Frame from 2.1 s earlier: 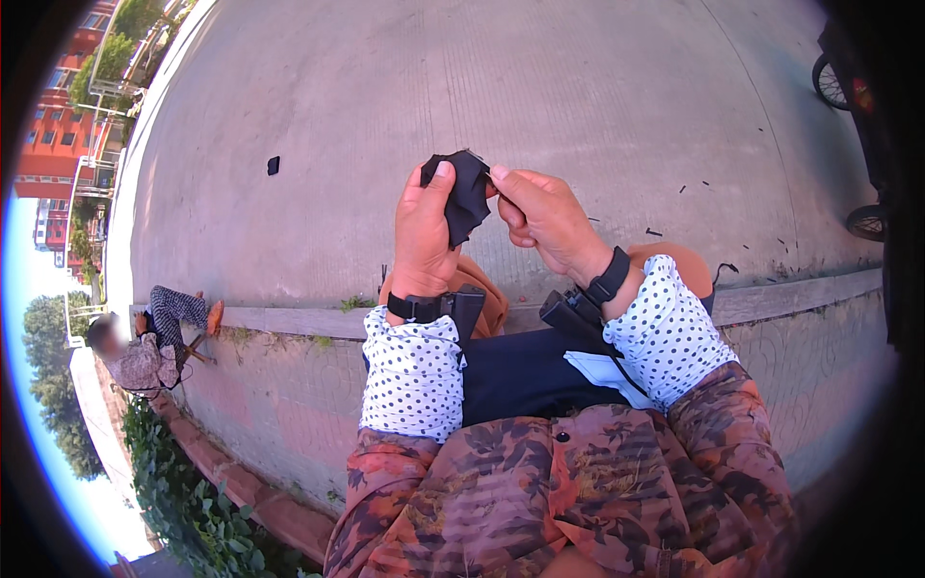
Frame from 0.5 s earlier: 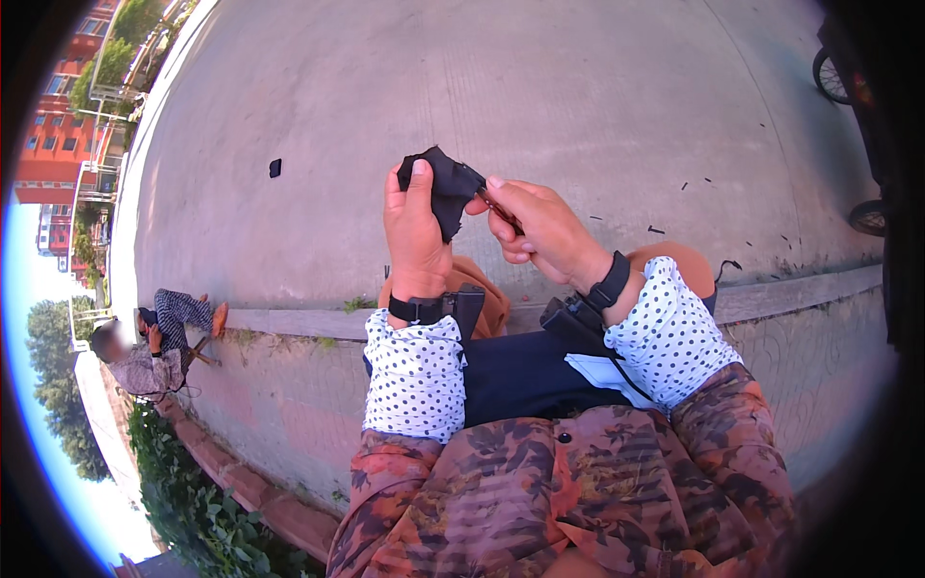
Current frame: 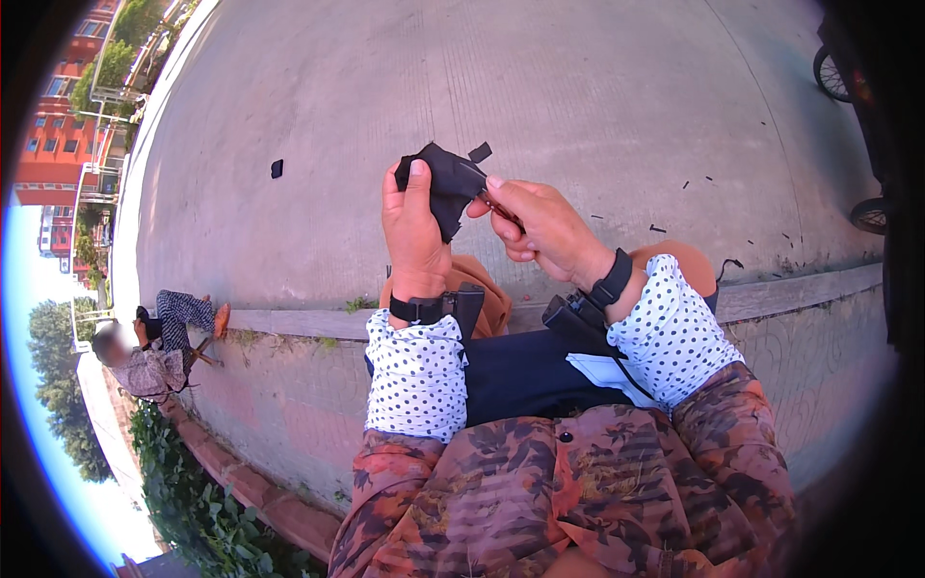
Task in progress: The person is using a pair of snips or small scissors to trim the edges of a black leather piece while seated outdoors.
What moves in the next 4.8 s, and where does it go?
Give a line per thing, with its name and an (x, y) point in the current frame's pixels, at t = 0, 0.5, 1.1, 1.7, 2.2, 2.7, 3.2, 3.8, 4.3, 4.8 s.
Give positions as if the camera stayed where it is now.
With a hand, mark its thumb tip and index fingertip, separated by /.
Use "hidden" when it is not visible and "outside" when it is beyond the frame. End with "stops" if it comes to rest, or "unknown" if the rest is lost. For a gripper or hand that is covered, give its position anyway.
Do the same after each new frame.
black leather piece: (445, 184) (449, 185) (453, 187) (454, 189) (463, 188) (466, 191) (468, 189) (430, 189) (438, 188) (447, 189)
small thread snips: (497, 205) (488, 196) (492, 191) (486, 181) (488, 176) (486, 177) (491, 173) (491, 209) (496, 205) (500, 209)
right hand: (497, 179)/(478, 217) (492, 184)/(477, 215) (495, 177)/(477, 212) (492, 179)/(485, 208) (489, 179)/(493, 206) (491, 176)/(490, 203) (495, 170)/(504, 203) (498, 191)/(484, 223) stops

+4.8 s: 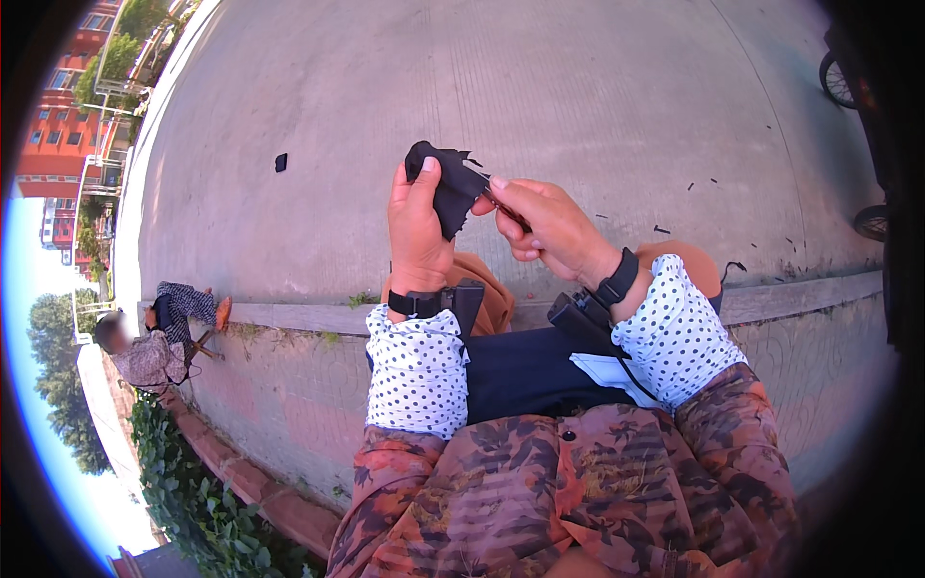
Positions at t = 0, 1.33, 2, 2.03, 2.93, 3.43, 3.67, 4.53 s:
black leather piece: (451, 185) (465, 184) (469, 188) (469, 188) (475, 194) (473, 194) (450, 190) (448, 185)
small thread snips: (503, 205) (492, 179) (492, 175) (492, 176) (491, 176) (491, 171) (492, 176) (493, 204)
left hand: (430, 161)/(438, 157) (460, 179)/(452, 156) (461, 179)/(450, 156) (463, 179)/(451, 155) (471, 183)/(457, 156) (459, 172)/(460, 159) (429, 166)/(435, 160) (423, 161)/(430, 157)
right hand: (500, 182)/(484, 216) (497, 174)/(507, 209) (497, 176)/(501, 205) (497, 175)/(501, 205) (498, 173)/(496, 203) (501, 169)/(489, 190) (503, 173)/(488, 200) (499, 184)/(480, 218)

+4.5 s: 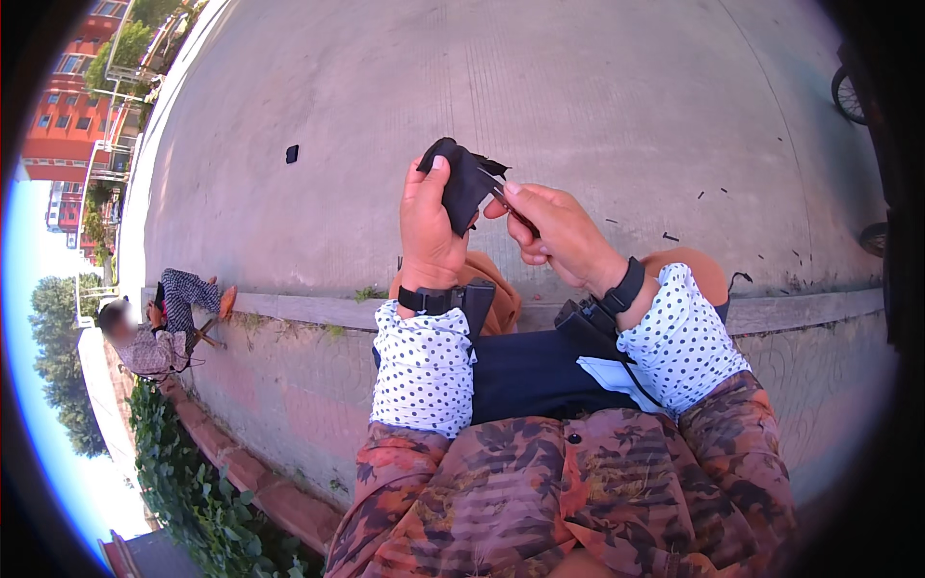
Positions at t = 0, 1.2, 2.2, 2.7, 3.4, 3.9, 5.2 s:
black leather piece: (462, 182) (463, 183) (475, 186) (478, 190) (483, 189) (483, 191) (446, 183)
small thread snips: (507, 204) (501, 179) (495, 177) (498, 177) (499, 176) (500, 174) (497, 193)
left hand: (438, 157)/(445, 153) (439, 156)/(445, 150) (454, 157)/(458, 152) (456, 161)/(464, 157) (463, 162)/(472, 158) (463, 165)/(472, 158) (420, 157)/(430, 158)
right hand: (514, 183)/(493, 217) (513, 181)/(496, 208) (504, 182)/(503, 206) (506, 181)/(503, 205) (503, 181)/(495, 193) (508, 176)/(499, 191) (513, 187)/(497, 212)

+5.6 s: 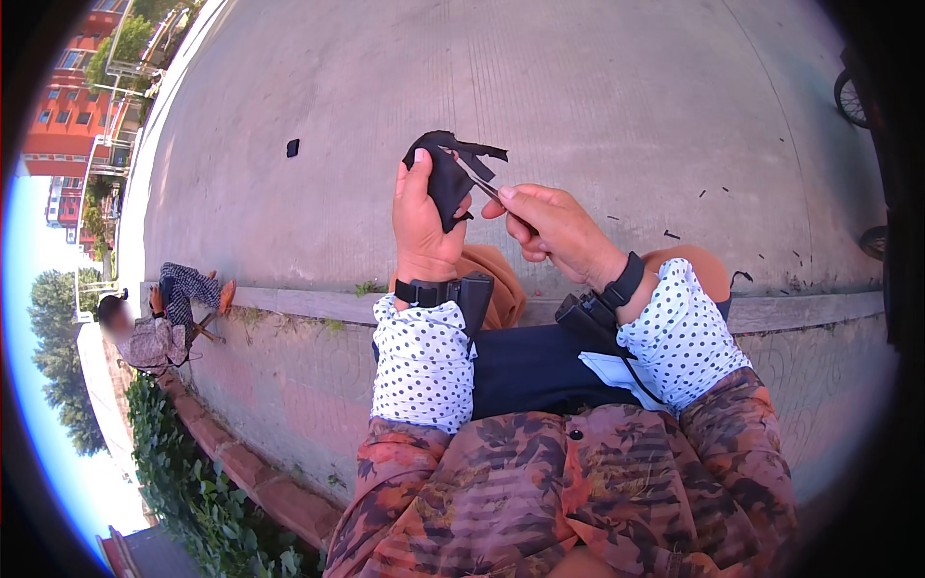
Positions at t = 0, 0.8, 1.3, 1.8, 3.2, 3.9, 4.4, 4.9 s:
black leather piece: (445, 178) (473, 163) (459, 168) (450, 166) stops
left hand: (418, 150)/(429, 150) (442, 146)/(453, 144) (432, 152)/(446, 149) stops
right hand: (508, 189)/(493, 217) (510, 181)/(495, 208) (488, 179)/(476, 207) (478, 177)/(470, 206) unknown

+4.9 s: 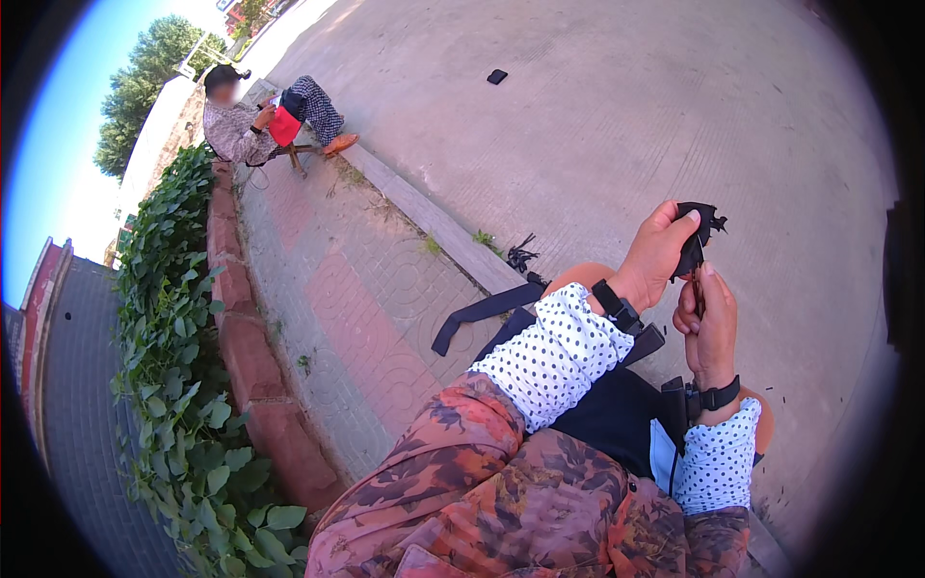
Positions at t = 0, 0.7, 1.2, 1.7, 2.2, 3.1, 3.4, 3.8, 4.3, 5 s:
small thread snips: hidden (689, 274) (717, 280) (718, 271) (708, 272) (707, 289) (699, 291) (705, 295) (712, 270) (712, 288)

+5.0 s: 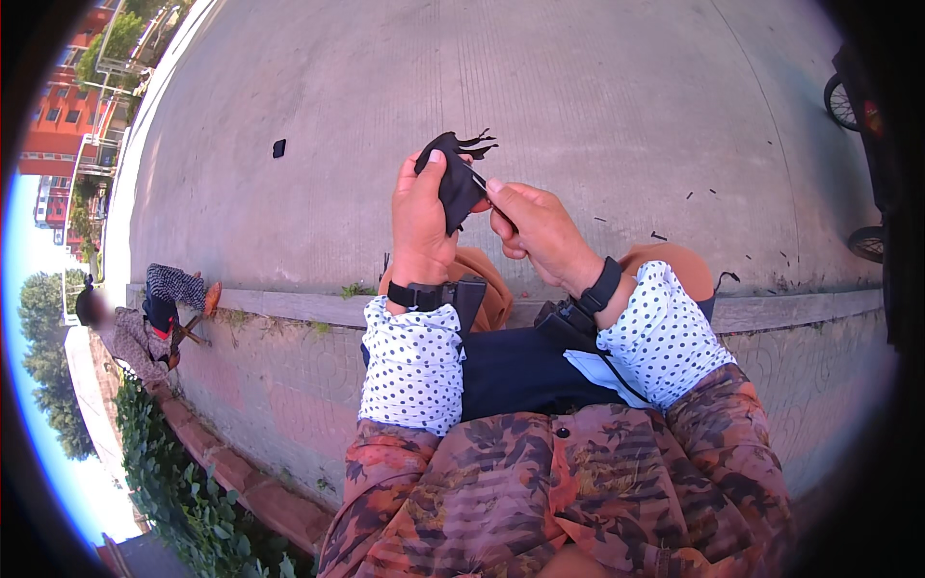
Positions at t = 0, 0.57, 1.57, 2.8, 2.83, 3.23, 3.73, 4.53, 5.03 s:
black leather piece: (455, 179) (465, 180) (466, 185) (466, 188) (467, 189) (471, 190) (434, 179) (447, 179) (451, 177)
small thread snips: (493, 201) (487, 177) (483, 178) (483, 179) (484, 180) (481, 173) (491, 199) (490, 219) (481, 197)
left hand: (435, 153)/(442, 151) (447, 153)/(453, 151) (449, 156)/(455, 151) (449, 158)/(459, 150) (450, 160)/(459, 150) (452, 161)/(464, 151) (412, 152)/(432, 142) (420, 149)/(441, 141) (426, 148)/(445, 145)

